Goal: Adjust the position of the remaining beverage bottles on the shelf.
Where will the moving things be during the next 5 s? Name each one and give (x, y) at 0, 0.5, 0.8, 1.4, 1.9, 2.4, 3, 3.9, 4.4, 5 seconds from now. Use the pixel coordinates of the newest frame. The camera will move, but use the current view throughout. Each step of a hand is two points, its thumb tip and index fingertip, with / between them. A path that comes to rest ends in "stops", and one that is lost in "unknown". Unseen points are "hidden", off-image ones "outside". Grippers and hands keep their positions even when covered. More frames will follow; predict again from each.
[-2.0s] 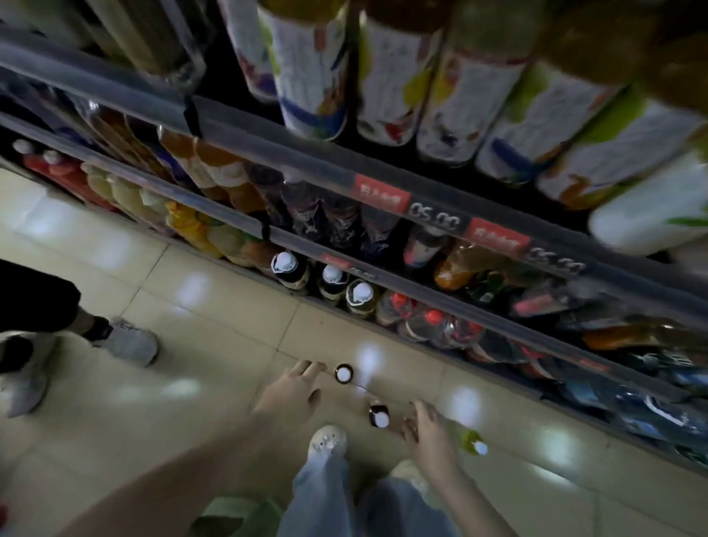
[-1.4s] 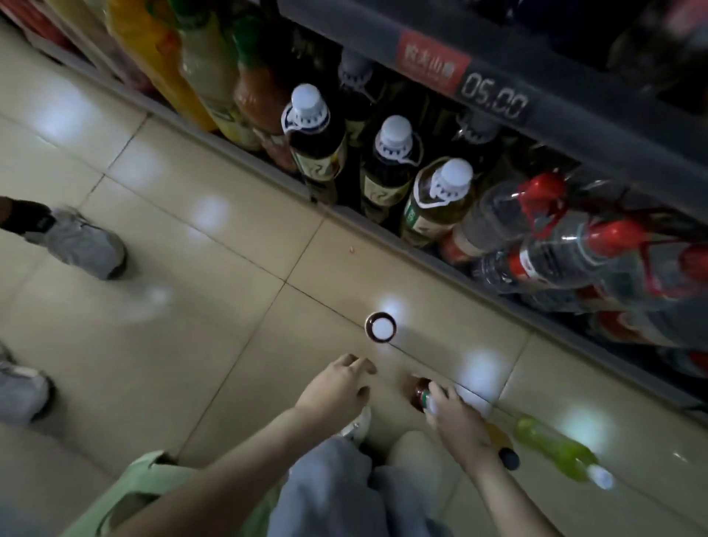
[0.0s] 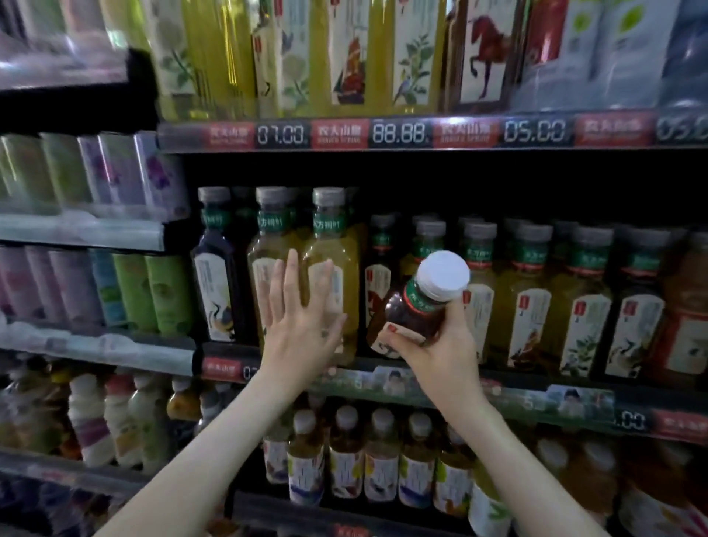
dark tea bottle with horse label: (412, 310) (374, 292) (373, 286) hidden hidden hidden (391, 304) stops
left hand: (342, 311)/(321, 260) (351, 316)/(330, 267) (350, 321)/(331, 276) outside outside outside outside outside outside outside
right hand: (378, 336)/(417, 285) (372, 322)/(388, 261) (386, 333)/(368, 272) outside outside outside outside outside outside outside

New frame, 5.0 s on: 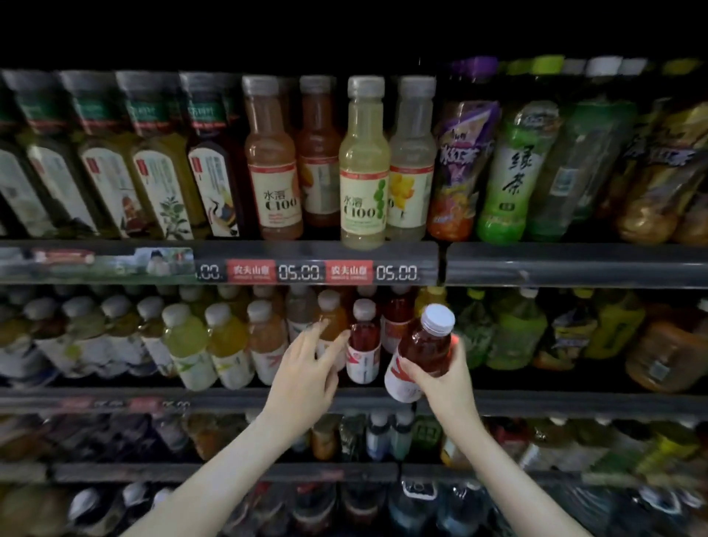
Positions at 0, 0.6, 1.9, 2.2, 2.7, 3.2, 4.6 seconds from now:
red drink bottle with white V label: (420, 354) (396, 342) hidden hidden (397, 347) stops
juice bottle with pink label and black cap: hidden hidden outside outside (66, 526) (63, 365) (665, 287)
left hand: (331, 371)/(343, 333) (357, 362)/(350, 320) outside outside (85, 536)/(87, 511) (78, 342)/(111, 315) (666, 313)/(625, 288)
right hand: (398, 363)/(428, 333) (377, 347)/(406, 334) outside outside (33, 516)/(81, 477) (74, 318)/(120, 309) (666, 253)/(644, 253)

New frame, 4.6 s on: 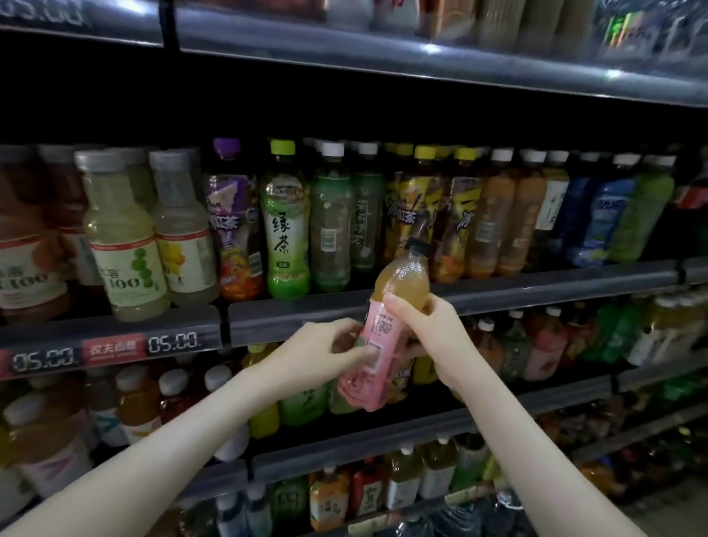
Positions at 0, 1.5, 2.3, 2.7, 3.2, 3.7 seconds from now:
juice bottle with pink label and black cap: (387, 327) (553, 365) (262, 437) (265, 468) outside outside
left hand: (382, 350)/(375, 328) (574, 400)/(543, 374) (237, 485)/(228, 441) outside/(195, 522) outside outside
right hand: (383, 298)/(383, 297) (555, 347)/(538, 342) (238, 444)/(261, 407) (241, 483)/(267, 430) outside outside

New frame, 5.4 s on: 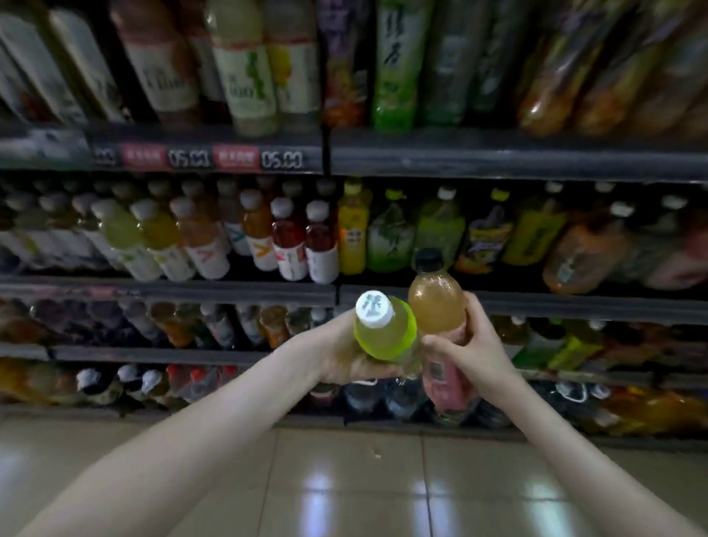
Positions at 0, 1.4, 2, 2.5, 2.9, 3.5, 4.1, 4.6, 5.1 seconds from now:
juice bottle with pink label and black cap: (441, 330) outside (678, 47) outside outside outside outside outside outside
lime-green drink bottle with white cap: (385, 330) (510, 11) (485, 55) (534, 63) outside outside outside outside outside
left hand: (400, 333)/(411, 340) (589, 25)/(532, 14) (541, 54)/(479, 11) (586, 91)/(544, 35) outside outside outside outside outside
right hand: (418, 342)/(435, 299) outside (659, 36)/outside outside outside outside outside outside outside

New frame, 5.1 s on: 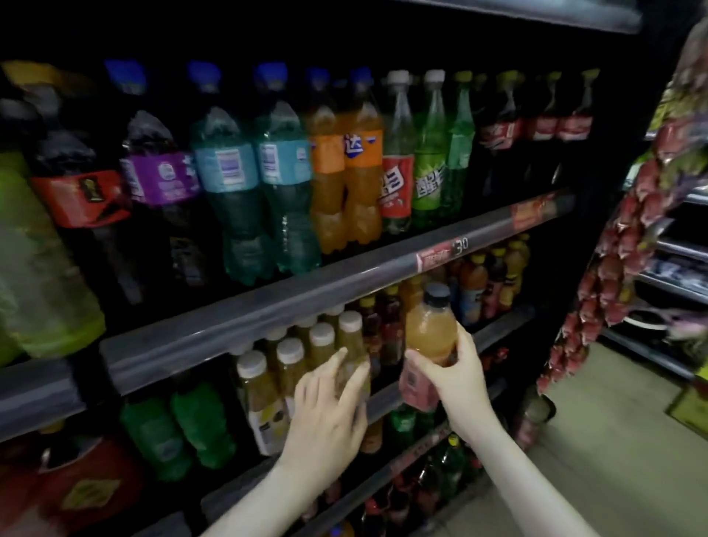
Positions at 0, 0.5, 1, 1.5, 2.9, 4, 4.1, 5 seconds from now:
juice bottle with pink label and black cap: (428, 345) (455, 304) (437, 306) hidden hidden hidden hidden hidden
left hand: (361, 411)/(364, 363) (417, 344)/(417, 304) (425, 365)/(416, 334) outside unknown
right hand: (405, 348)/(436, 314) (443, 310)/(453, 293) (437, 338)/(450, 307) outside unknown

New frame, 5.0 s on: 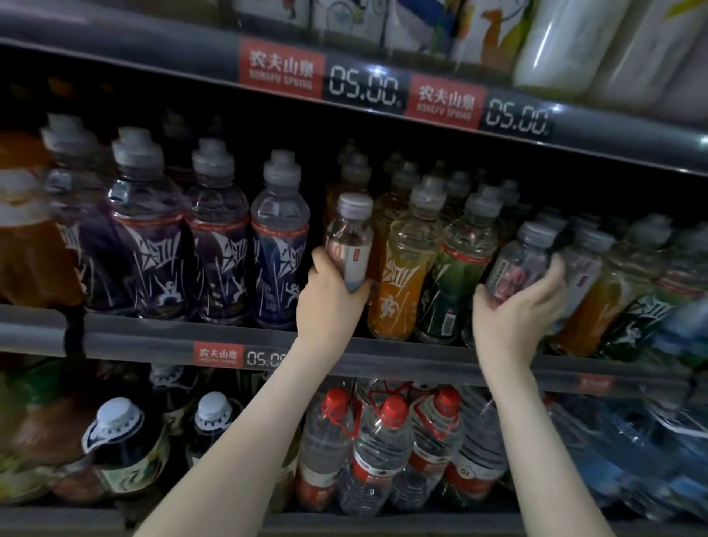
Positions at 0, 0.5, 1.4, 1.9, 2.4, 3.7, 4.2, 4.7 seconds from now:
clear water bottle with pink and white label: (348, 249) (284, 263) (491, 294) (436, 287) (321, 273) (658, 310) (618, 312) (612, 310)
orange sports drink bottle: (406, 264) (404, 256) (366, 260) stops
orange sports drink bottle: (608, 293) (608, 293) (612, 286) outside (436, 271) (413, 270) stops
clear water bottle with yellow and white label: (575, 282) (575, 282) (575, 282) (575, 282) (575, 282) (575, 282) (567, 289) (573, 324)
left hand: (367, 277)/(322, 248) (322, 293)/(269, 271) (547, 323)/(503, 280) (498, 321)/(459, 287) (380, 301)/(332, 274) (572, 314)/(584, 282) (584, 315)/(544, 265) (600, 347)/(560, 302)
right hand: (481, 282)/(553, 256) (372, 291)/(407, 284) (578, 306)/(661, 274) (639, 310)/outside (402, 298)/(449, 261) (646, 317)/(684, 307) (615, 322)/(644, 313) (606, 317)/(636, 308)

